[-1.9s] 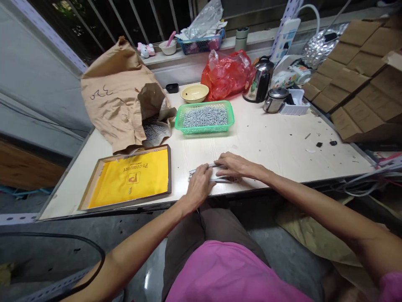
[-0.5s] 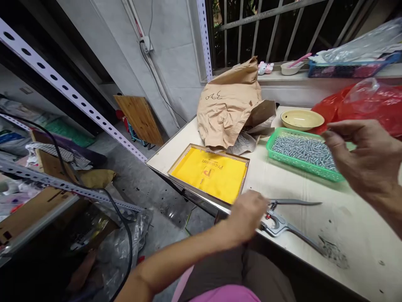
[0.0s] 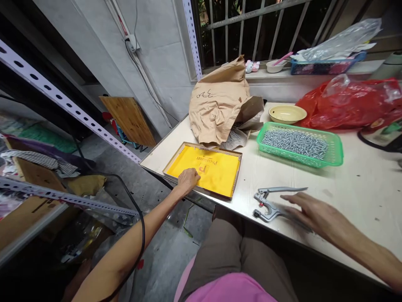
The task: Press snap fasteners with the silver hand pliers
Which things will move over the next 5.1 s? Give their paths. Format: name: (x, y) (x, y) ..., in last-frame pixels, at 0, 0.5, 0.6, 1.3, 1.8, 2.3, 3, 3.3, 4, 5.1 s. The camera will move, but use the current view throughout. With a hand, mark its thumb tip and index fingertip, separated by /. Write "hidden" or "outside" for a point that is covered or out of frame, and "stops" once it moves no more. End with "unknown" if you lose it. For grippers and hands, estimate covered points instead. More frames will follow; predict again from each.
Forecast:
silver hand pliers: (274, 206) (275, 201) (277, 200) (285, 199) (285, 200) (287, 201) (283, 201) (285, 201) (300, 198) (298, 206)
left hand: (199, 178)/(198, 178) (217, 166)/(214, 169) (241, 181)/(237, 182) (278, 203)/(271, 209) (275, 206)/(268, 211) (274, 209)/(268, 213) (273, 210)/(265, 212) (275, 209)/(266, 212) (292, 211)/(298, 190) (288, 212)/(295, 201)
right hand: (288, 208)/(281, 198) (290, 211)/(286, 213) (294, 209)/(290, 211) (303, 211)/(296, 209) (302, 210)/(294, 209) (298, 211)/(292, 185) (294, 213)/(293, 187) (295, 212)/(299, 197) (300, 217)/(299, 196) (301, 217)/(300, 203)

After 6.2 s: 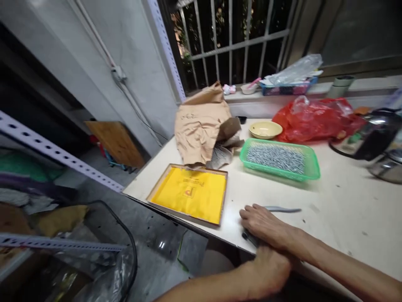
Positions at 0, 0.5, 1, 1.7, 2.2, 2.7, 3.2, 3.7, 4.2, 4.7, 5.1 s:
silver hand pliers: (267, 225) (252, 223) (252, 223) (252, 223) (252, 223) (252, 223) (252, 223) (263, 222) (265, 221) (269, 219) (273, 225)
left hand: (288, 261)/(297, 244) (278, 247)/(286, 234) (172, 170)/(173, 166) (154, 181)/(157, 183) (157, 183)/(160, 182) (182, 173)/(181, 177) (182, 180)/(186, 180) (243, 216)/(241, 217) (254, 221)/(248, 225) (261, 223)/(253, 226) (263, 235)/(257, 237)
right hand: (248, 223)/(248, 232) (268, 157)/(267, 149) (242, 194)/(240, 183) (223, 182)/(227, 169) (224, 185)/(226, 173) (211, 191)/(205, 187) (201, 212)/(190, 203) (283, 233)/(273, 223) (289, 238)/(283, 236) (292, 235)/(285, 232) (298, 240)/(292, 238)

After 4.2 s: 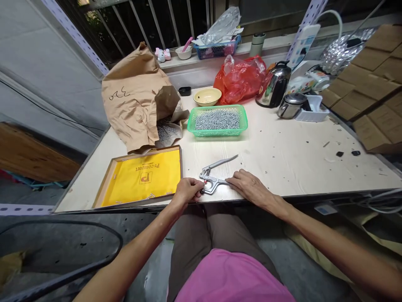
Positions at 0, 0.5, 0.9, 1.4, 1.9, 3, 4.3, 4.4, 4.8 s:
silver hand pliers: (214, 179) (216, 177) (220, 179) (220, 181) (222, 180) (229, 176) (210, 184) stops
left hand: (206, 183)/(203, 188) (212, 182)/(208, 188) (215, 191)/(212, 194) (217, 191)/(211, 196) (213, 186)/(211, 187) (227, 181)/(228, 175) (142, 195)/(144, 196) (146, 195)/(147, 194) (153, 196)/(152, 199)
right hand: (232, 184)/(230, 185) (234, 181)/(230, 181) (237, 183)/(235, 183) (231, 186)/(222, 161) (232, 182)/(223, 168) (231, 181)/(234, 175) (209, 194)/(207, 195) (205, 192)/(205, 193) (212, 112)/(209, 110)

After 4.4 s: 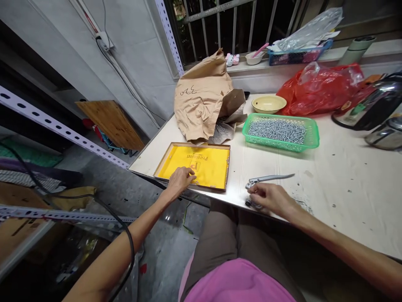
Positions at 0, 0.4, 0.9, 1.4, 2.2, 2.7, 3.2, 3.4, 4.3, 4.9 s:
silver hand pliers: (260, 188) (260, 188) (260, 188) (268, 188) (277, 187) (278, 187) (272, 189) (272, 188) (287, 184) (286, 185)
left hand: (194, 176)/(193, 176) (198, 179)/(197, 181) (202, 175)/(201, 177) (230, 178)/(226, 178) (267, 195)/(259, 199) (269, 198)/(259, 199) (266, 200)/(260, 202) (267, 198)/(258, 200) (282, 192)/(282, 180) (282, 191)/(285, 183)
right hand: (252, 194)/(251, 194) (289, 116)/(283, 114) (288, 198)/(279, 191) (285, 198)/(282, 200) (295, 196)/(290, 198) (292, 196)/(291, 196) (286, 198)/(277, 169) (286, 196)/(283, 177) (289, 192)/(287, 183) (290, 194)/(290, 184)

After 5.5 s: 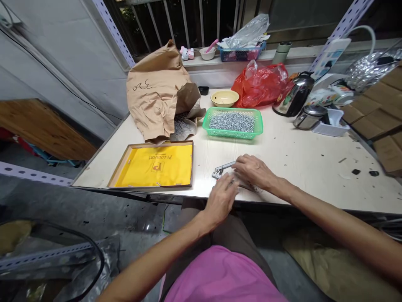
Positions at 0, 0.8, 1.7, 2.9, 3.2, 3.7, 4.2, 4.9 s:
silver hand pliers: (226, 172) (224, 180) (225, 180) (232, 176) stops
left hand: (236, 191)/(240, 182) (176, 185)/(177, 188) (173, 180)/(173, 185) (228, 183)/(220, 188) (223, 183)/(216, 187) (226, 186)/(218, 188) (228, 188)/(219, 191) (223, 180)/(221, 181)
right hand: (237, 169)/(234, 169) (225, 125)/(224, 117) (243, 187)/(237, 186) (248, 183)/(244, 183) (248, 183)/(244, 183) (248, 183)/(244, 183) (241, 185)/(235, 160) (242, 183)/(243, 173)

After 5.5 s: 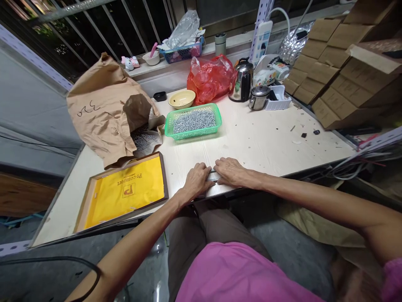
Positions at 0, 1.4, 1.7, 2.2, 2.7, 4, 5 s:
silver hand pliers: (212, 176) (197, 180) (198, 179) (193, 184) (193, 184) (201, 179) (205, 177)
left hand: (213, 183)/(211, 173) (171, 200)/(175, 192) (146, 205)/(150, 202) (152, 205)/(151, 210) (152, 207)/(152, 211) (182, 189)/(185, 190) (200, 184)/(196, 189)
right hand: (219, 181)/(218, 173) (196, 181)/(199, 183) (194, 186)/(197, 189) (172, 151)/(174, 152) (196, 171)/(194, 165) (215, 179)/(217, 181) (223, 178)/(219, 181)

